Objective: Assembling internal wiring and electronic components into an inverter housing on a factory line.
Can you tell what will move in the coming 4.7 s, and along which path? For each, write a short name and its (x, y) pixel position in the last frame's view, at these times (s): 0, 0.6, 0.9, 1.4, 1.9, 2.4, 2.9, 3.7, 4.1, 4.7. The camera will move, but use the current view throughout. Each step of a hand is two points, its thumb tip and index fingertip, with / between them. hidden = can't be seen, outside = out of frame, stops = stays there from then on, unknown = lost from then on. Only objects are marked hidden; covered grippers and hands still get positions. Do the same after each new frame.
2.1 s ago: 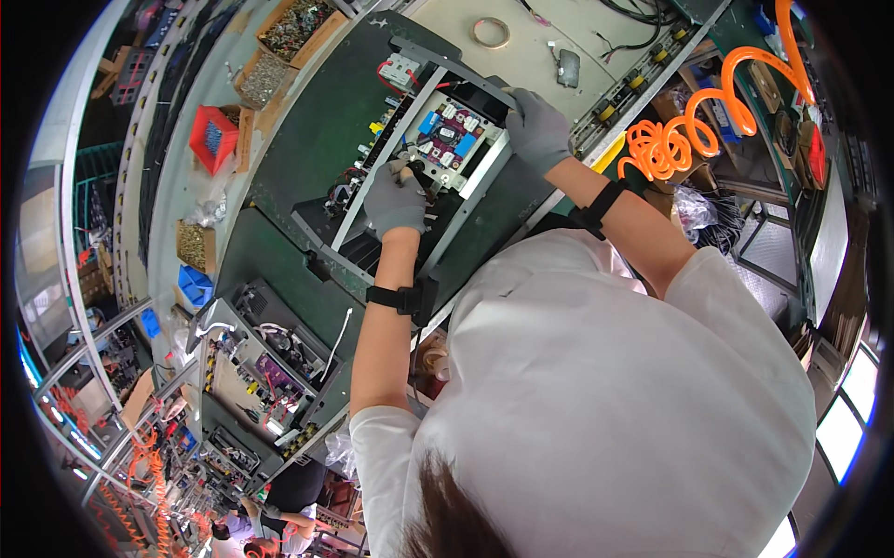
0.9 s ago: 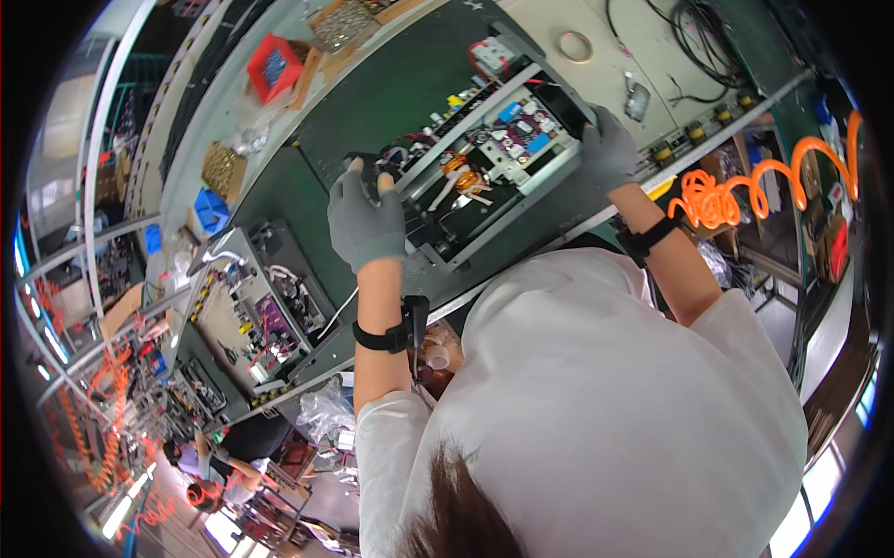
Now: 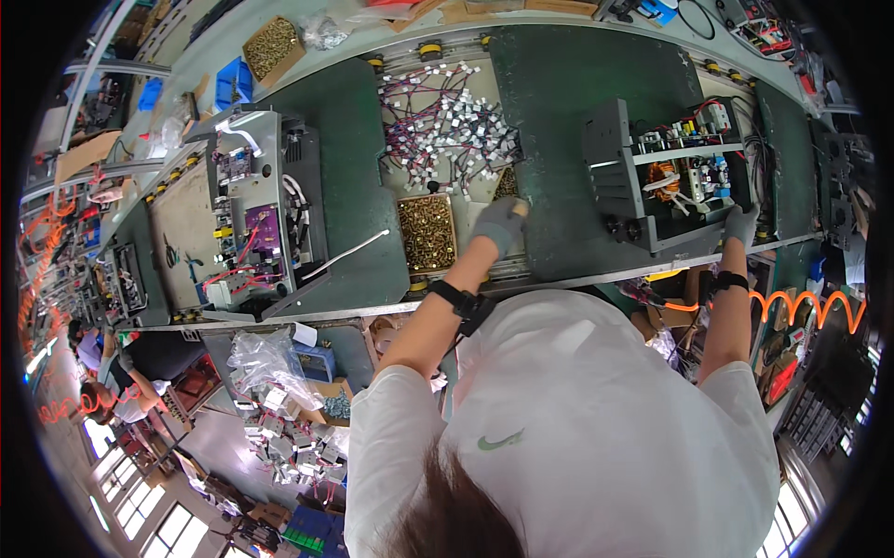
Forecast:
open grey inverter housing: (668, 173) (692, 176) (679, 179) (636, 168) (615, 167) stops
red pneumatic screwdriver: hidden hidden hidden hidden hidden (633, 288) (687, 306) (758, 282) (752, 276) (759, 273)
left hand: (523, 212)/(521, 208) (505, 223)/(504, 207) (502, 213)/(505, 197) (484, 194)/(474, 177) (551, 238)/(550, 215) (588, 234)/(597, 224) (603, 234)/(602, 240) (626, 262)/(622, 234) (614, 262)/(611, 234) (639, 259)/(633, 235)
right hand: (739, 207)/(755, 203) (747, 206)/(764, 204) (738, 206)/(757, 205) (704, 209)/(728, 204) (652, 252)/(669, 238) (622, 293)/(638, 282) (682, 303)/(699, 287) (785, 275)/(779, 259) (775, 269)/(773, 253) (785, 271)/(784, 252)

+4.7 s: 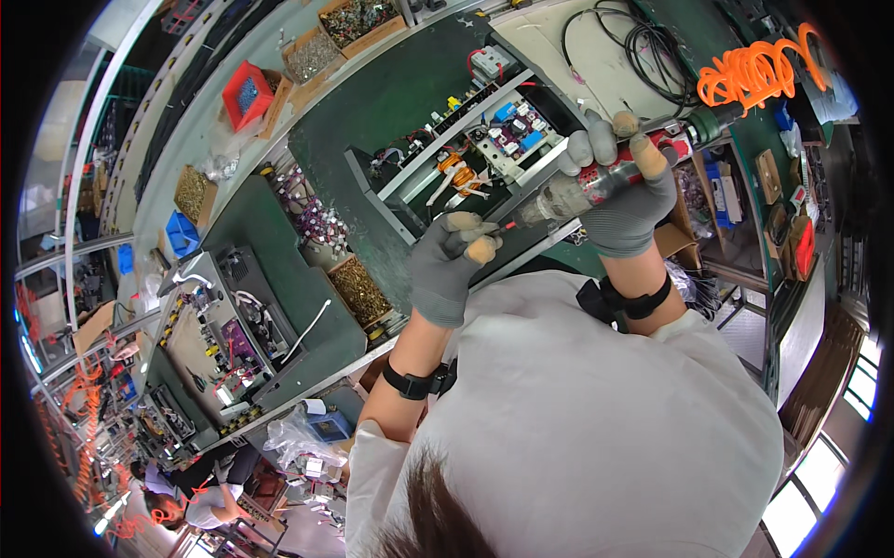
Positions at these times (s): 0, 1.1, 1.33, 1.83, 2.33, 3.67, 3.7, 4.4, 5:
red pneumatic screwdriver: (608, 174) (596, 62) (547, 49) (519, 62) (516, 75) (605, 165) (605, 173) (604, 210) (611, 188)
left hand: (484, 237)/(475, 217) (470, 164)/(464, 152) (475, 161)/(470, 150) (471, 163)/(470, 155) (475, 158)/(470, 157) (386, 293)/(374, 280) (386, 295)/(375, 283) (363, 289)/(362, 286) (358, 289)/(358, 285)
right hand: (648, 147)/(627, 126) (604, 33)/(587, 26) (538, 31)/(520, 24) (488, 69)/(484, 57) (479, 92)/(477, 76) (586, 164)/(582, 137) (581, 171)/(580, 143) (573, 211)/(577, 185) (598, 175)/(595, 151)

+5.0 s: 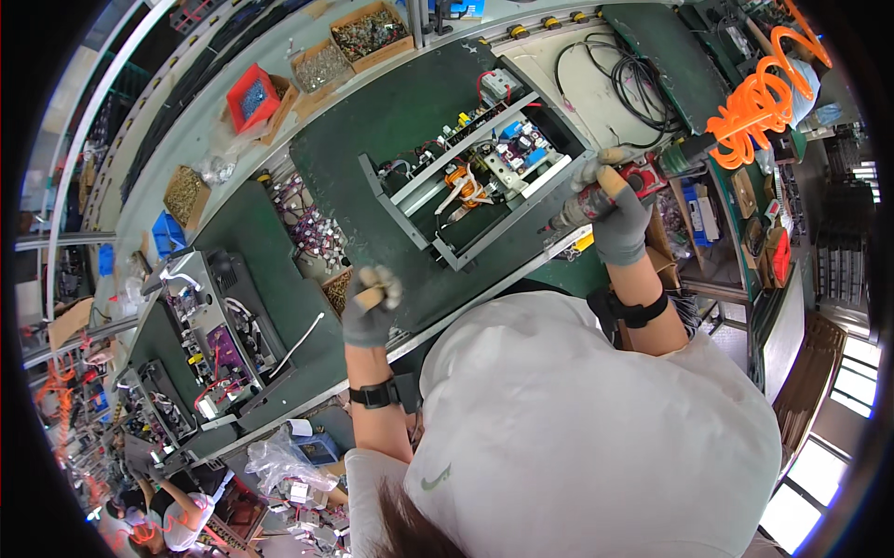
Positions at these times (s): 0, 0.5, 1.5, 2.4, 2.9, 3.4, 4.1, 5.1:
red pneumatic screwdriver: (617, 188) (634, 181) (625, 171) (624, 140) (603, 136) (592, 145) (585, 151) (554, 152)
left hand: (367, 290)/(365, 288) (489, 237)/(501, 228) (481, 220)/(491, 222) (487, 204)/(486, 198) (487, 209)/(484, 205) (494, 209)/(487, 208) (495, 211)/(487, 213) (500, 200)/(490, 200)
right hand: (606, 177)/(603, 157) (649, 163)/(636, 140) (630, 148)/(617, 129) (625, 122)/(616, 111) (584, 127)/(582, 113) (564, 136)/(571, 124) (555, 145)/(558, 134) (513, 164)/(521, 145)

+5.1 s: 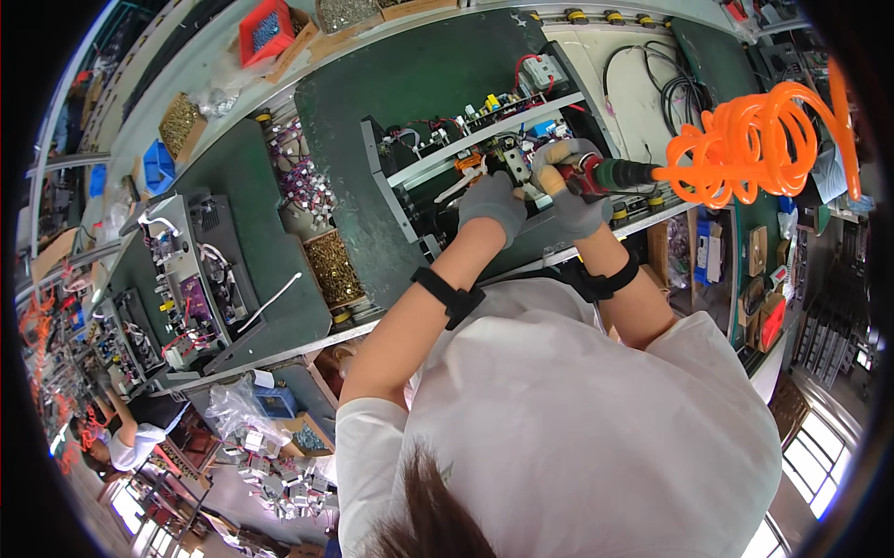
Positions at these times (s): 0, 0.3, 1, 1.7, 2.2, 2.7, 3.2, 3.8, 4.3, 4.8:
red pneumatic screwdriver: (587, 174) (614, 179) (668, 171) (667, 174) (666, 172) (673, 161) (639, 141) (621, 144) (613, 145) (608, 148)
left hand: (512, 198)/(501, 194) (488, 189)/(500, 175) (491, 169)/(509, 166) (486, 163)/(503, 172) (507, 152)/(522, 171) (510, 150)/(511, 152) (505, 157)/(505, 150) (492, 153)/(511, 132) (485, 145)/(520, 135) (494, 149)/(520, 136)
right hand: (537, 173)/(551, 155) (571, 169)/(585, 148) (665, 154)/(663, 132) (663, 160)/(665, 135) (671, 159)/(670, 134) (668, 145)/(669, 124) (619, 127)/(623, 111) (576, 137)/(585, 116) (564, 141)/(575, 115) (559, 141)/(566, 126)

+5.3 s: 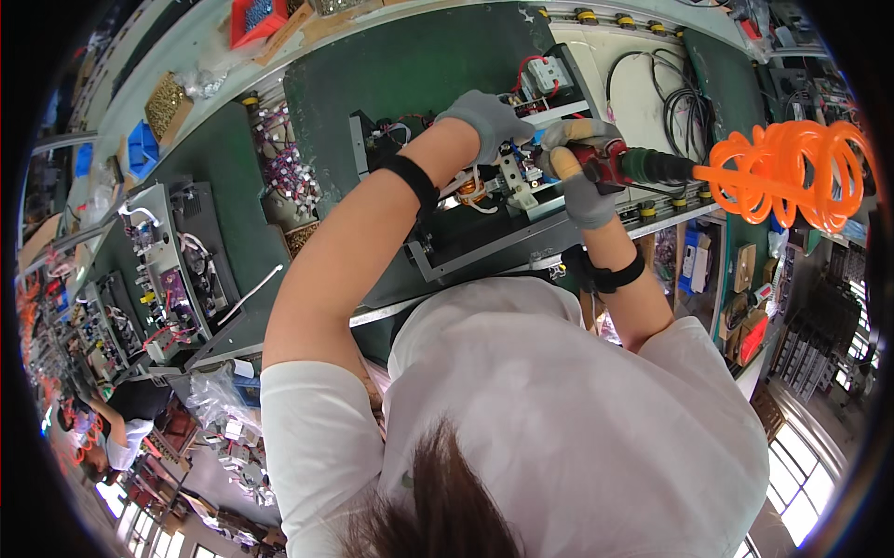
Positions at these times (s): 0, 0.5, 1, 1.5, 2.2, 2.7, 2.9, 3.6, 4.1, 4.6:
red pneumatic screwdriver: (603, 163) (700, 200) (709, 208) (708, 203) (722, 189) (703, 168) (692, 163) (664, 161) (656, 152) (647, 140)
left hand: (488, 151)/(518, 137) (512, 172)/(518, 158) (544, 165)/(550, 173) (559, 166)/(558, 180) (575, 142)/(567, 123) (549, 133)/(557, 132) (547, 133)/(555, 132) (550, 125)/(561, 116) (561, 127)/(582, 96) (576, 123)/(579, 92)
right hand: (552, 156)/(567, 134) (690, 185)/(703, 161) (718, 198)/(725, 174) (716, 196)/(718, 168) (735, 182)/(737, 159) (696, 148)/(699, 131) (673, 140)/(681, 127) (625, 141)/(642, 129) (613, 132)/(629, 121) (602, 128)/(622, 111)

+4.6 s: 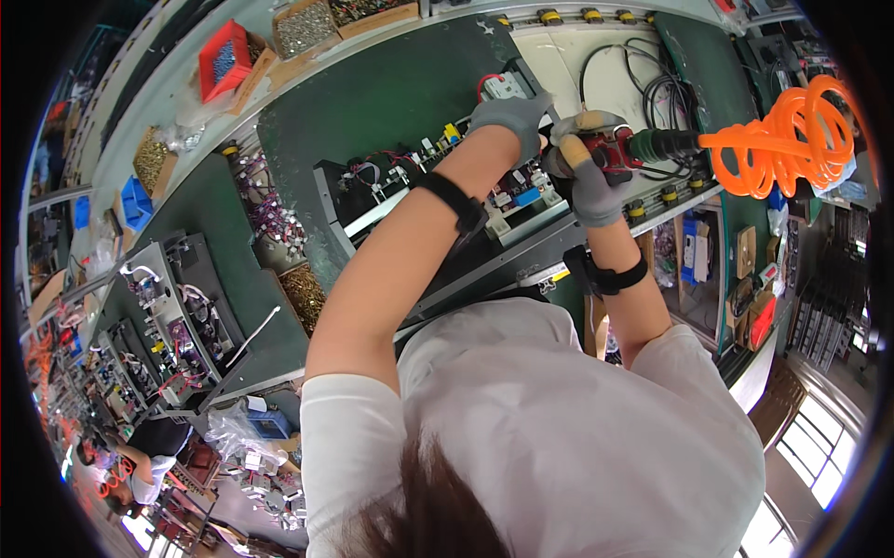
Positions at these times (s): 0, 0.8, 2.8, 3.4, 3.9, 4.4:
open grey inverter housing: (450, 188) (457, 200) (636, 179) (704, 173) stops
red pneumatic screwdriver: (612, 149) (542, 68) (618, 318) (576, 276) (548, 249) (533, 243)
green work pallet: (412, 167) (412, 167) (557, 123) (645, 116) stops
left hand: (541, 138)/(542, 104) (367, 242)/(356, 251) (515, 243)/(514, 203) (377, 283)/(380, 271) (325, 286)/(321, 285) (308, 338)/(268, 346)
right hand: (563, 145)/(582, 123) (532, 98)/(539, 83) (594, 319)/(607, 310) (552, 289)/(562, 268) (525, 268)/(529, 243) (514, 261)/(517, 239)

